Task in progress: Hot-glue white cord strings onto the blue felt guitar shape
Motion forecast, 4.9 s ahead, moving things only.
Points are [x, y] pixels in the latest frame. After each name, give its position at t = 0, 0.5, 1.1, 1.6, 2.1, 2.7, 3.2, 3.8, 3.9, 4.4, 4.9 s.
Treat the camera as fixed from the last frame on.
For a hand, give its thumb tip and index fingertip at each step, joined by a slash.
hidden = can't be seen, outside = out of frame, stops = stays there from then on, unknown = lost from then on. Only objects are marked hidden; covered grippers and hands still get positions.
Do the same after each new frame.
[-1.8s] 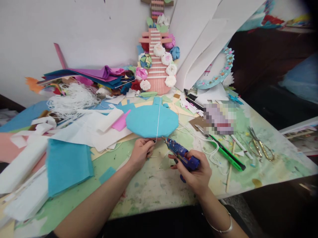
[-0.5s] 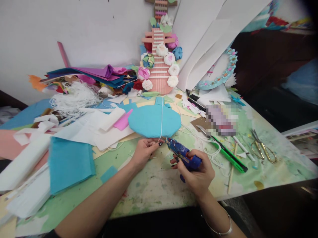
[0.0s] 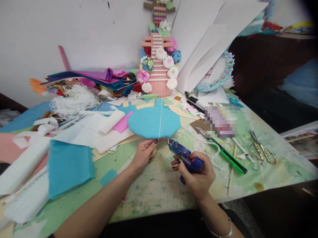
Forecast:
blue hot glue gun: [185, 157] [184, 156] [182, 156] [182, 155] [182, 156] [183, 156] [182, 157] [197, 153] [200, 148] [196, 127] [189, 123]
left hand: [159, 140]/[163, 141] [162, 143]/[164, 143] [163, 144]/[164, 145] [162, 145]/[164, 146] [162, 146]/[164, 148] [162, 147]/[163, 149] [162, 147]/[164, 149] [163, 147]/[163, 148] stops
right hand: [180, 162]/[189, 159] [180, 162]/[187, 158] [179, 162]/[185, 157] [178, 162]/[184, 156] [178, 163]/[183, 157] [178, 162]/[185, 157] [177, 163]/[184, 158] [187, 159]/[204, 155] [189, 154]/[208, 149] [184, 123]/[201, 122] [176, 126]/[194, 122]

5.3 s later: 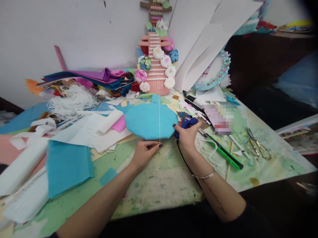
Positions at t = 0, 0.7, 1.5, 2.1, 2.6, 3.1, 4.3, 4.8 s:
blue hot glue gun: [187, 123] [186, 125] [184, 125] [182, 144] [174, 149] hidden [183, 106] [173, 115]
blue felt guitar shape: [151, 120] [147, 121] [142, 122] [146, 121] [146, 122] [146, 122] [147, 124] [142, 114]
white cord string: [160, 122] [157, 123] [152, 122] [148, 121] [151, 122] [151, 122] [155, 123] [151, 123]
left hand: [162, 145]/[162, 145] [155, 140]/[151, 146] unknown
right hand: [175, 124]/[193, 120] [174, 125]/[191, 122] [170, 128]/[188, 122] [174, 152]/[190, 144] [167, 160]/[177, 147] unknown

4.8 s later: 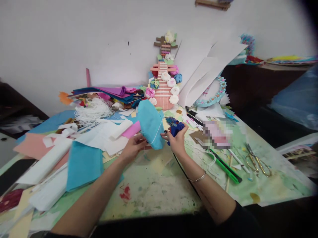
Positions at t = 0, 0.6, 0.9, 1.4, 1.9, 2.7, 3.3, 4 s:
blue hot glue gun: [175, 126] [188, 131] [212, 126] [208, 132] [195, 139] [176, 154] [178, 153] [178, 156]
blue felt guitar shape: [151, 124] [166, 121] [185, 122] [181, 128] [160, 139] stops
white cord string: [158, 132] [166, 137] [178, 138] [173, 140] [156, 150] [156, 147] stops
left hand: [150, 141]/[150, 140] [162, 134]/[159, 136] [175, 133]/[173, 136] [170, 134]/[169, 137] [157, 144]/[155, 146] [156, 139]/[154, 140] stops
right hand: [166, 130]/[178, 125] [181, 128]/[191, 130] [203, 121]/[216, 125] [194, 131]/[214, 131] [183, 141]/[196, 137] [177, 157]/[183, 149] [175, 159]/[183, 151] [174, 162]/[180, 155]

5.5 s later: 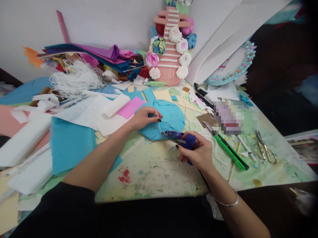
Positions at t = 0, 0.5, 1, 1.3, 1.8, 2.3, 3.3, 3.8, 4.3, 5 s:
blue hot glue gun: [182, 139] [182, 136] [183, 133] [186, 134] [185, 137] [185, 135] [179, 125] [178, 125] [177, 122] [178, 127]
left hand: [162, 119]/[158, 121] [163, 119]/[159, 121] [163, 119]/[159, 120] [164, 119]/[159, 119] [164, 119]/[158, 118] [165, 119]/[158, 119] [158, 114]/[156, 116] stops
right hand: [178, 146]/[183, 137] [177, 143]/[182, 134] [178, 140]/[184, 132] [181, 140]/[189, 133] [180, 144]/[187, 136] [180, 142]/[187, 135] [175, 133]/[180, 124] [174, 132]/[179, 123] [173, 129]/[177, 120] [174, 134]/[177, 125]

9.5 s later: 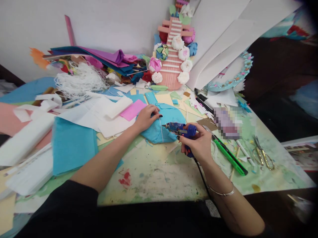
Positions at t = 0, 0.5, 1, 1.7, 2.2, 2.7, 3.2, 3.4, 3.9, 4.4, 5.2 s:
blue hot glue gun: [183, 130] [183, 131] [183, 123] [179, 121] stops
right hand: [179, 136]/[184, 129] [179, 137]/[184, 129] [179, 130]/[184, 122] [176, 128]/[178, 120] [175, 129]/[177, 121] [174, 130]/[178, 120] [174, 129]/[178, 120] [172, 130]/[175, 120] [173, 129]/[174, 119] [172, 128]/[175, 119] [174, 130]/[177, 120]

